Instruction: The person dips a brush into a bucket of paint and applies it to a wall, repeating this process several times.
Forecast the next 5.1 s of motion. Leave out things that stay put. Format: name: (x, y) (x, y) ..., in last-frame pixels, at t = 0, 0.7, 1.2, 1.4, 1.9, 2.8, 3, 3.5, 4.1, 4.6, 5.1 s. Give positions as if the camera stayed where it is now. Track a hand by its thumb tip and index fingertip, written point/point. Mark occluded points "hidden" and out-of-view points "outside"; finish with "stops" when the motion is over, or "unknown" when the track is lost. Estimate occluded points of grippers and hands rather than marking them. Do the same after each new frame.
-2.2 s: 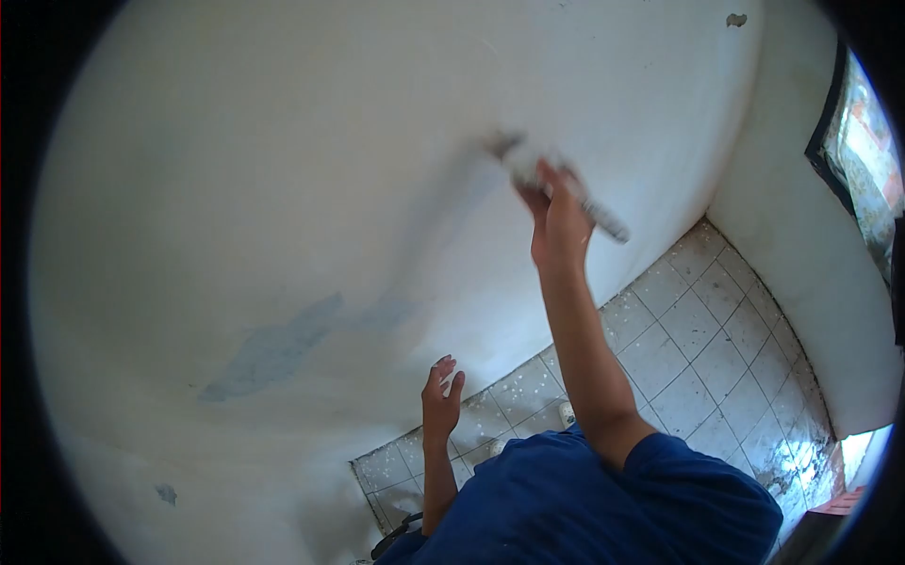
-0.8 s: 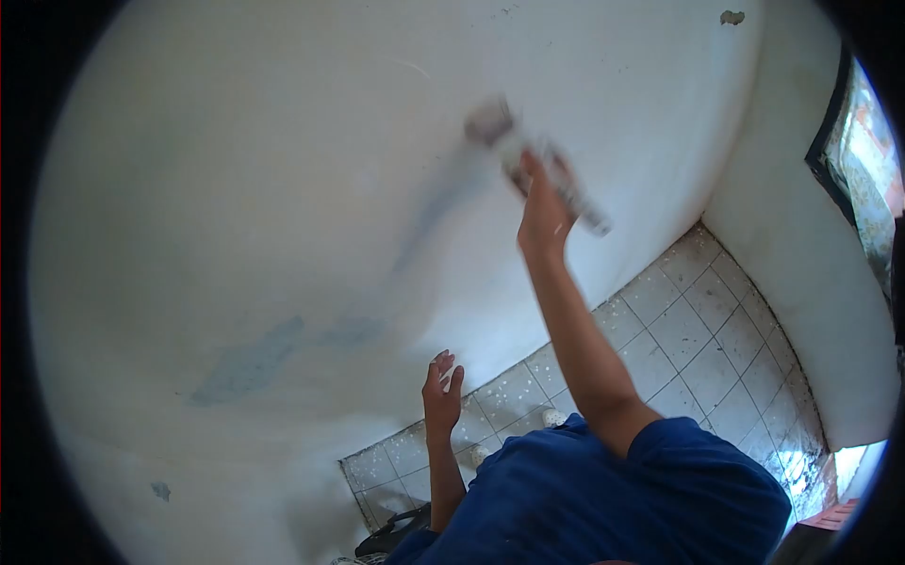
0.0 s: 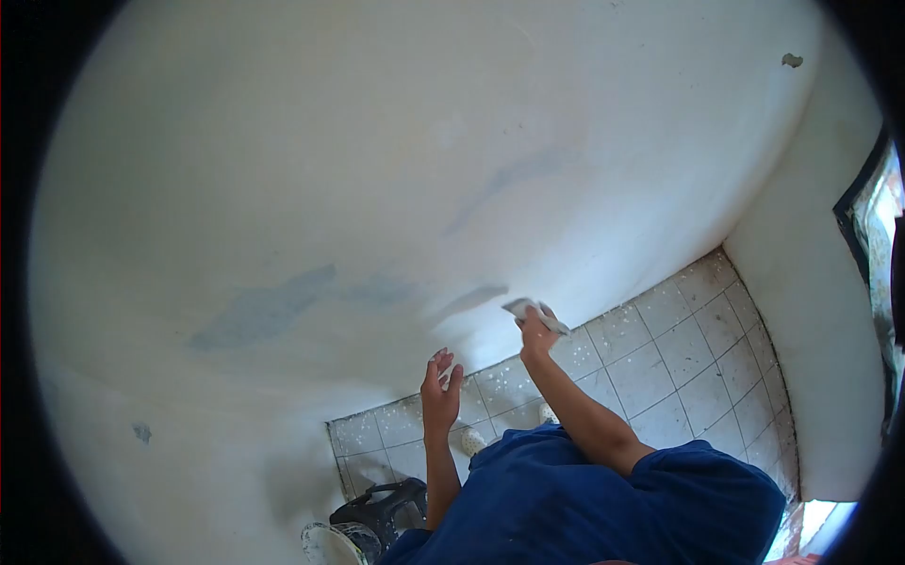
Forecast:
paintbrush with white handle: (537, 314) (512, 307) (492, 318) (523, 377) (540, 403) (487, 506) (427, 522) outside (325, 555) (351, 547) (347, 560)
left hand: (458, 367)/(446, 352) (416, 377)/(406, 361) (399, 380)/(393, 362) (396, 393)/(393, 375) (390, 444)/(383, 425) outside outside outside outside stops
right hand: (525, 298)/(535, 293) (506, 299)/(517, 295) (484, 311)/(496, 306) (519, 368)/(523, 368) (544, 397)/(542, 395) (491, 507)/(488, 502) (430, 522)/(429, 518) (346, 564)/(350, 562) (325, 560)/(321, 554) (356, 553)/(352, 550) (348, 562)/(340, 556)

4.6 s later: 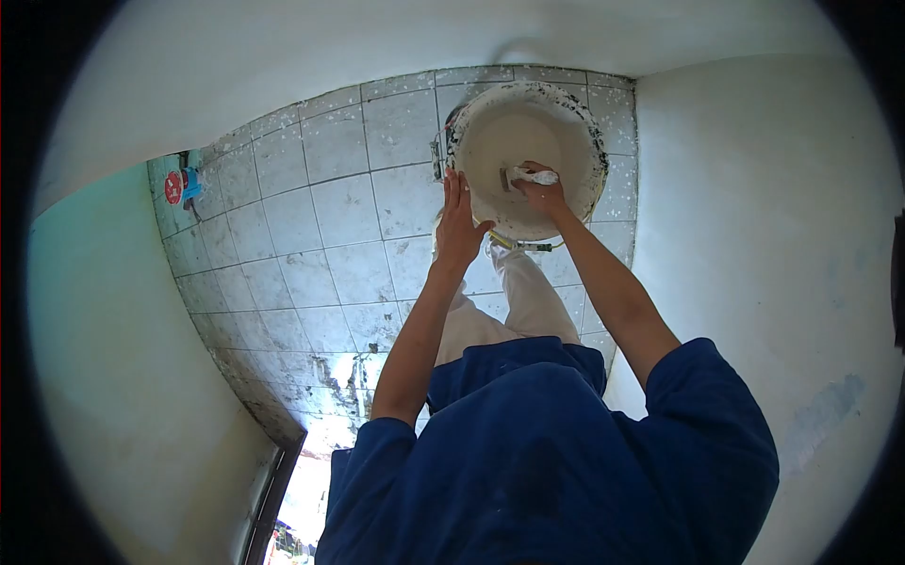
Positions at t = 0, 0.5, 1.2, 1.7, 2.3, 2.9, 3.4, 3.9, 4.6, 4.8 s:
paintbrush with white handle: (527, 177) (547, 240) (574, 228) (602, 271) (603, 499) (566, 531) (584, 532) (647, 541) outside outside
left hand: (493, 226)/(461, 173) (491, 224)/(460, 172) (492, 227)/(463, 176) (487, 249)/(477, 206) (582, 408)/(603, 380) (610, 498)/(627, 481) (643, 510)/(651, 499) (678, 513)/(683, 506) (674, 558)/(684, 554) (679, 556)/(688, 553)
right hand: (517, 188)/(516, 169) (539, 237)/(551, 218) (572, 223)/(576, 215) (609, 271)/(605, 269) (605, 503)/(607, 498) (565, 535)/(566, 531) (582, 535)/(584, 531) (647, 545)/(649, 540) outside outside

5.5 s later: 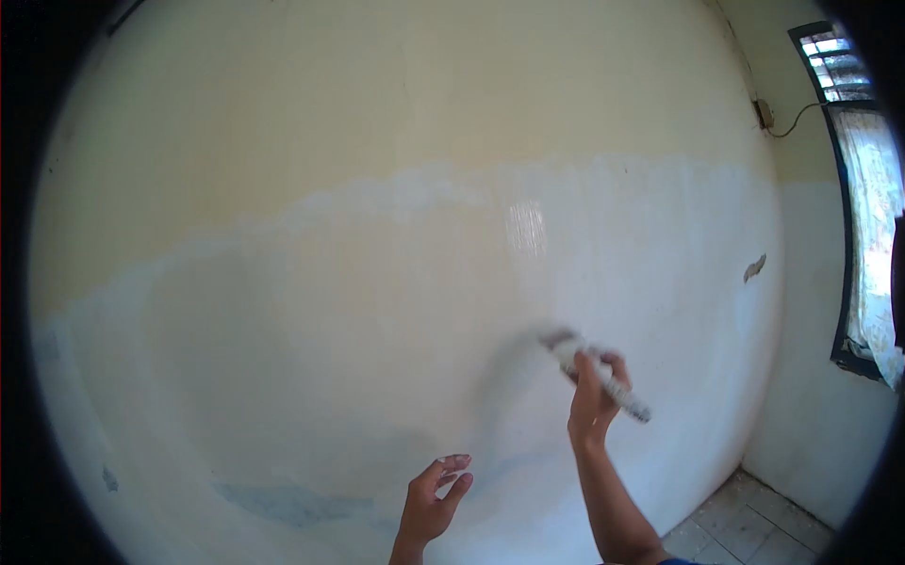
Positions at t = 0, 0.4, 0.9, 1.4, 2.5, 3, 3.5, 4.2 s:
paintbrush with white handle: (594, 371) (543, 361) (525, 272) (537, 219) (551, 279) (541, 412) (533, 468) (524, 461)
left hand: (470, 474)/(468, 462) (465, 457)/(462, 443) (457, 447)/(453, 436) (447, 426)/(437, 412) (440, 428)/(433, 416) (441, 426)/(433, 418) (434, 459)/(429, 451) (406, 486)/(402, 480)
right hand: (584, 344)/(586, 345) (537, 354)/(546, 353) (511, 266)/(532, 279) (519, 207)/(541, 219) (538, 265)/(553, 278) (529, 404)/(541, 410) (525, 459)/(533, 464) (518, 451)/(527, 461)

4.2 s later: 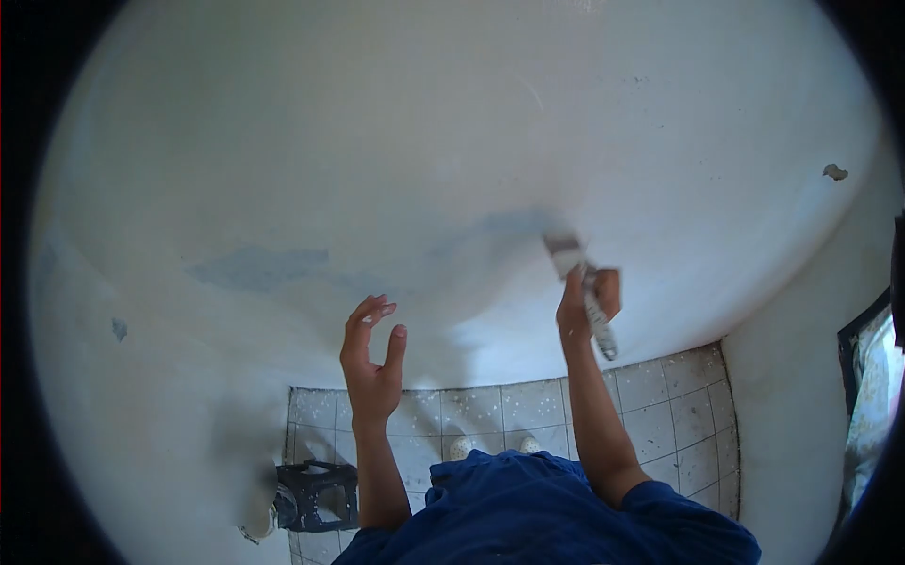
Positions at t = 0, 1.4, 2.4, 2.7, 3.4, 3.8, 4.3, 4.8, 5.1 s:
paintbrush with white handle: (583, 287) (486, 323) (448, 325) (516, 306) (492, 266) (576, 291) (586, 356) (553, 364) (485, 380)
left hand: (400, 327)/(393, 313) (371, 345)/(365, 330) (384, 327)/(380, 309) (396, 331)/(393, 314) (417, 337)/(413, 321) (436, 340)/(426, 319) (464, 349)/(453, 329) (421, 441)/(405, 426) (363, 498)/(347, 488)
right hand: (576, 266)/(586, 287) (477, 313)/(484, 314) (440, 317)/(446, 318) (514, 289)/(521, 303) (479, 252)/(493, 266) (575, 273)/(583, 286) (583, 347)/(587, 351) (550, 355)/(547, 349) (480, 373)/(475, 367)

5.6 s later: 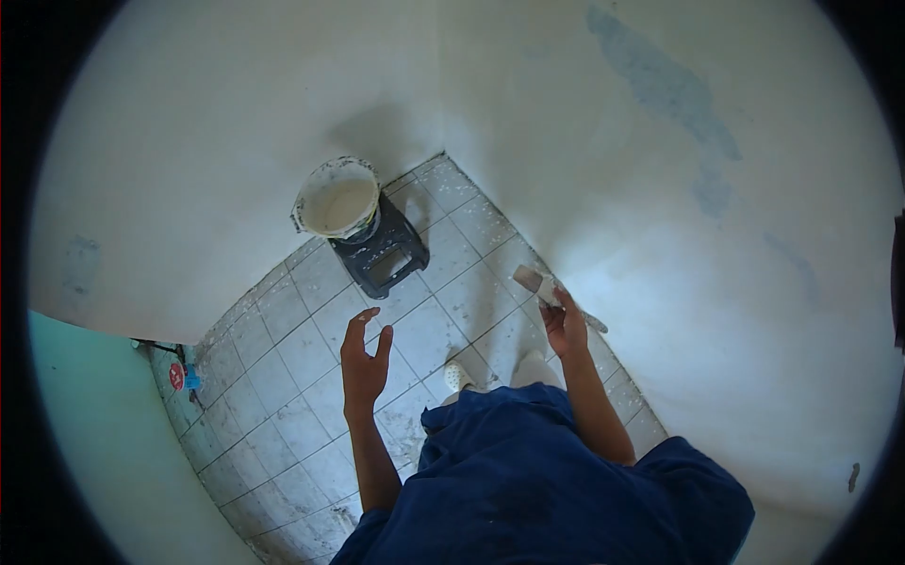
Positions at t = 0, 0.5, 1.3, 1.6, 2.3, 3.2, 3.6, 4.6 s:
paintbrush with white handle: (557, 297) (474, 228) (346, 197) (352, 208) (358, 211) (641, 112) (656, 95) (657, 89)
left hand: (388, 330)/(378, 313) (339, 277)/(329, 268) (321, 226)/(310, 222) (319, 231)/(311, 225) (325, 248)/(318, 229) (433, 165)/(436, 152) (489, 151)/(491, 138) (505, 137)/(509, 126)
right hand: (559, 290)/(556, 286) (465, 222)/(469, 218) (343, 205)/(341, 198) (346, 216)/(349, 210) (350, 205)/(363, 206) (623, 106)/(638, 108) (648, 88)/(662, 85) (650, 83)/(662, 80)

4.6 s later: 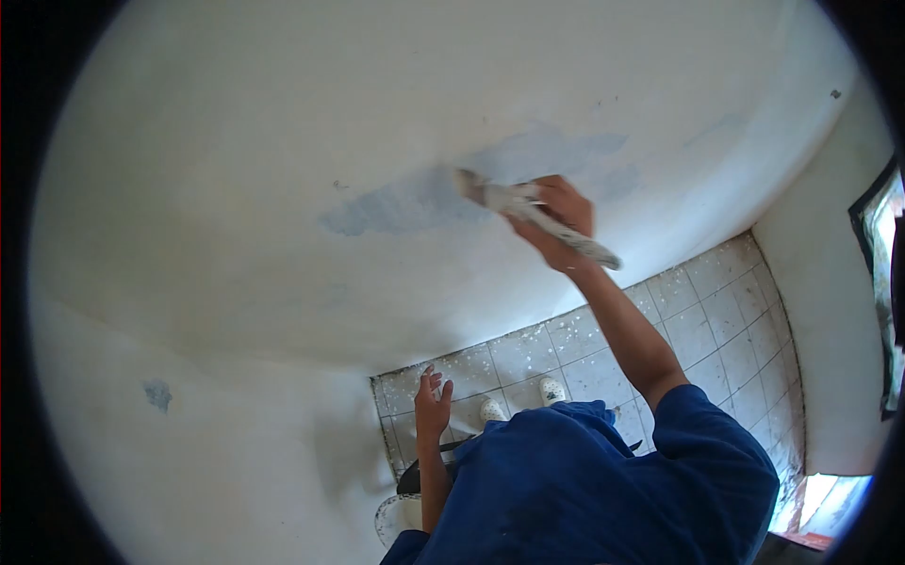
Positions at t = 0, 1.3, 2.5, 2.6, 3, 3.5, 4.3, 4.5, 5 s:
paintbrush with white handle: (532, 213) (626, 186) (465, 248) (496, 228) (445, 252) (434, 241) (390, 269) (432, 230) (447, 250)
left hand: (449, 383)/(431, 367) (467, 353)/(447, 335) (456, 362)/(437, 344) (449, 362)/(429, 344) (442, 362)/(424, 343) (432, 361)/(413, 343) (425, 364)/(407, 347) (424, 363)/(406, 345) (438, 348)/(420, 328)
right hand: (514, 215)/(520, 195) (602, 187)/(612, 172) (461, 248)/(466, 233) (488, 232)/(494, 219) (441, 251)/(444, 234) (432, 241)/(433, 229) (375, 267)/(378, 251) (419, 231)/(422, 215) (437, 253)/(439, 239)

